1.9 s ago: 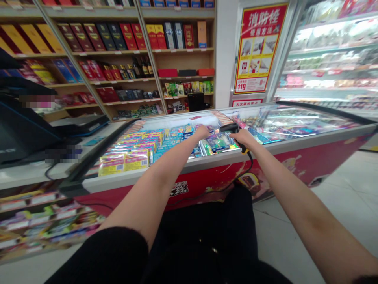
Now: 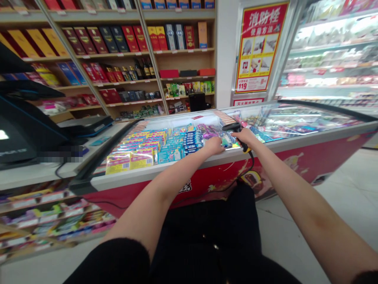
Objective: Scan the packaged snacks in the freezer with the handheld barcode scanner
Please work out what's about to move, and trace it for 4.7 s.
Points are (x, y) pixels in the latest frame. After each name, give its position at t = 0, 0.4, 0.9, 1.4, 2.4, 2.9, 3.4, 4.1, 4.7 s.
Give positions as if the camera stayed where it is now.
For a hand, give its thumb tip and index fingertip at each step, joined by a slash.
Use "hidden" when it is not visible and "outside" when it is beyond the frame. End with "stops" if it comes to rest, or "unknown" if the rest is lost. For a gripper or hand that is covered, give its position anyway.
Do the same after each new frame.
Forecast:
black handheld barcode scanner: (235, 129) (242, 128) (240, 128) (237, 128) (214, 131) (215, 133) (213, 132) (212, 136) (215, 136)
purple ice cream packet: (210, 131) (217, 130) (218, 128) (216, 128) (201, 132) hidden hidden hidden hidden
left hand: (224, 149)/(221, 145) (221, 138)/(217, 140) (217, 132)/(215, 134) (215, 132)/(214, 133) (194, 151)/(194, 148) (201, 153)/(200, 143) (198, 151)/(199, 139) (191, 152)/(191, 149) (193, 149)/(192, 146)
right hand: (229, 136)/(235, 136) (236, 135)/(241, 135) (236, 136)/(240, 136) (234, 136)/(237, 136) (211, 138)/(215, 138) (209, 140)/(215, 140) (207, 137)/(211, 139) (207, 140)/(211, 142) (209, 141)/(213, 141)

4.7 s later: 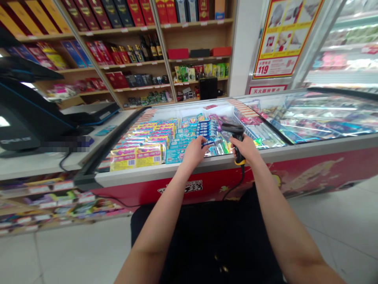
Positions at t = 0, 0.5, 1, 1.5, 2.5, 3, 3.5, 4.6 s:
black handheld barcode scanner: (236, 133) (240, 133) (240, 134) (242, 135) (257, 133) (265, 132) (273, 132) (230, 136)
dark blue ice cream packet: (207, 144) (209, 134) (210, 131) (212, 131) (226, 127) (248, 131) (250, 134) (248, 137)
left hand: (207, 146)/(206, 143) (210, 135)/(208, 134) (209, 132)/(207, 131) (209, 132)/(208, 130) (221, 129)/(220, 128) (245, 132)/(242, 129) (245, 136)/(245, 132) (203, 139)/(202, 136)
right hand: (228, 139)/(233, 139) (234, 141)/(238, 144) (235, 144)/(239, 147) (236, 145)/(241, 149) (249, 142)/(253, 145) unknown

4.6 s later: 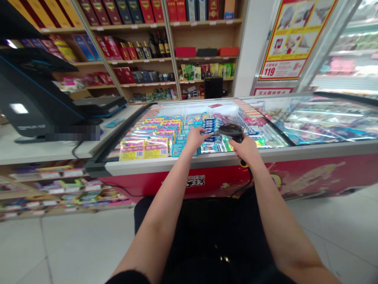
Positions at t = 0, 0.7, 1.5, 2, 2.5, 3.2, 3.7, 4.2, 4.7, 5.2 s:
black handheld barcode scanner: (234, 133) (235, 133) (261, 133) (280, 133) (270, 134) (228, 134) (229, 133) (230, 133) (235, 132) (269, 131)
dark blue ice cream packet: (209, 134) (210, 130) (235, 131) (258, 132) (252, 133) (253, 136) stops
dark blue ice cream packet: (209, 138) (209, 138) (209, 138) (209, 138) (209, 138) (209, 138) (209, 130) (209, 131) (213, 130) (243, 131)
left hand: (208, 135)/(207, 133) (208, 130)/(206, 129) (234, 133)/(232, 131) (252, 136)/(249, 133) (246, 134)/(243, 130) (207, 136)/(206, 130) (206, 132)/(204, 130) (205, 132)/(203, 130) (208, 131)/(207, 129) (239, 134)/(236, 131)
right hand: (229, 141)/(232, 141) (230, 142)/(232, 143) (254, 140)/(256, 141) (270, 140)/(273, 141) (262, 141)/(263, 143) (223, 141)/(227, 142) (225, 140)/(228, 141) (226, 140)/(229, 143) (231, 140)/(233, 142) (261, 137)/(263, 140)

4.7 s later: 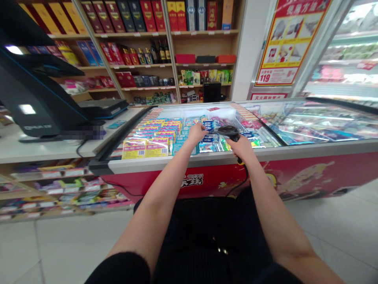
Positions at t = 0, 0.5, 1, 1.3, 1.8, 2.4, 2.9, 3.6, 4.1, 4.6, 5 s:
black handheld barcode scanner: (231, 133) (262, 131) (270, 134) (267, 135) (247, 133) (225, 134) (227, 132) (229, 131) (250, 130) (264, 132) (276, 134)
dark blue ice cream packet: (211, 131) (239, 132) (254, 134) (253, 134) (252, 136) stops
dark blue ice cream packet: (209, 139) (209, 139) (209, 139) (209, 139) (208, 138) (207, 137) (209, 131) (210, 131) (226, 128) (254, 135) (257, 136)
left hand: (207, 132)/(205, 130) (235, 134)/(233, 132) (247, 140)/(246, 136) (249, 139)/(245, 134) (219, 128)/(220, 126) (206, 134)/(205, 130) (204, 131)/(203, 130) (205, 131)/(204, 130) (222, 131)/(220, 129) (249, 137)/(247, 135) (251, 143)/(249, 139)
right hand: (227, 140)/(230, 142) (255, 138)/(257, 140) (263, 140)/(265, 143) (260, 141)/(262, 143) (242, 139)/(244, 141) (221, 140)/(224, 141) (224, 139)/(227, 142) (225, 139)/(228, 142) (244, 137)/(246, 139) unknown

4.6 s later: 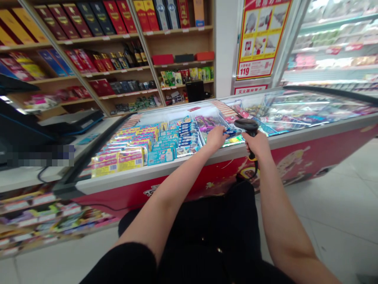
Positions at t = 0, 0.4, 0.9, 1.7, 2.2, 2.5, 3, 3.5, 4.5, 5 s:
black handheld barcode scanner: (239, 129) (250, 130) (232, 131) (203, 134) (198, 134) (198, 134) (208, 134) (245, 126) (239, 130) (214, 134)
dark blue ice cream packet: (188, 138) (188, 138) (188, 138) (183, 134) (182, 135) (182, 135) (192, 135) (230, 134) (226, 133) (226, 133)
left hand: (227, 136)/(225, 134) (229, 141)/(228, 137) (205, 129)/(206, 125) (181, 135)/(180, 133) (180, 137)/(179, 137) (180, 137)/(179, 137) (191, 136)/(191, 135) (227, 139)/(225, 136) (220, 134)/(219, 132) (194, 137)/(191, 137)

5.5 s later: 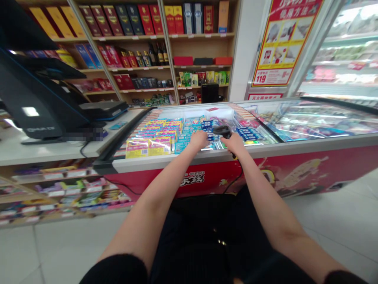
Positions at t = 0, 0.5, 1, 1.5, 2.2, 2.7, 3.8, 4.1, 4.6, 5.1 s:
black handheld barcode scanner: (224, 131) (224, 129) (225, 129) (230, 129) (267, 128) (268, 132) (226, 134) (224, 134) (227, 132) (228, 132)
dark blue ice cream packet: (209, 137) (209, 129) (210, 129) (215, 131) (255, 136) (257, 135) (250, 136) stops
left hand: (208, 141)/(207, 139) (206, 131)/(204, 132) (206, 132)/(204, 132) (212, 132)/(210, 132) (251, 141)/(249, 138) (253, 138)/(250, 135) (211, 139)/(208, 134) (210, 140)/(208, 138) (209, 134)/(207, 133) (209, 133)/(206, 134)
right hand: (221, 138)/(224, 139) (222, 137)/(225, 138) (223, 137)/(225, 140) (227, 136)/(229, 138) (260, 135)/(261, 136) (262, 137)/(263, 138) (223, 141)/(226, 141) (221, 141)/(225, 141) (224, 139)/(226, 140) (225, 139)/(228, 141)

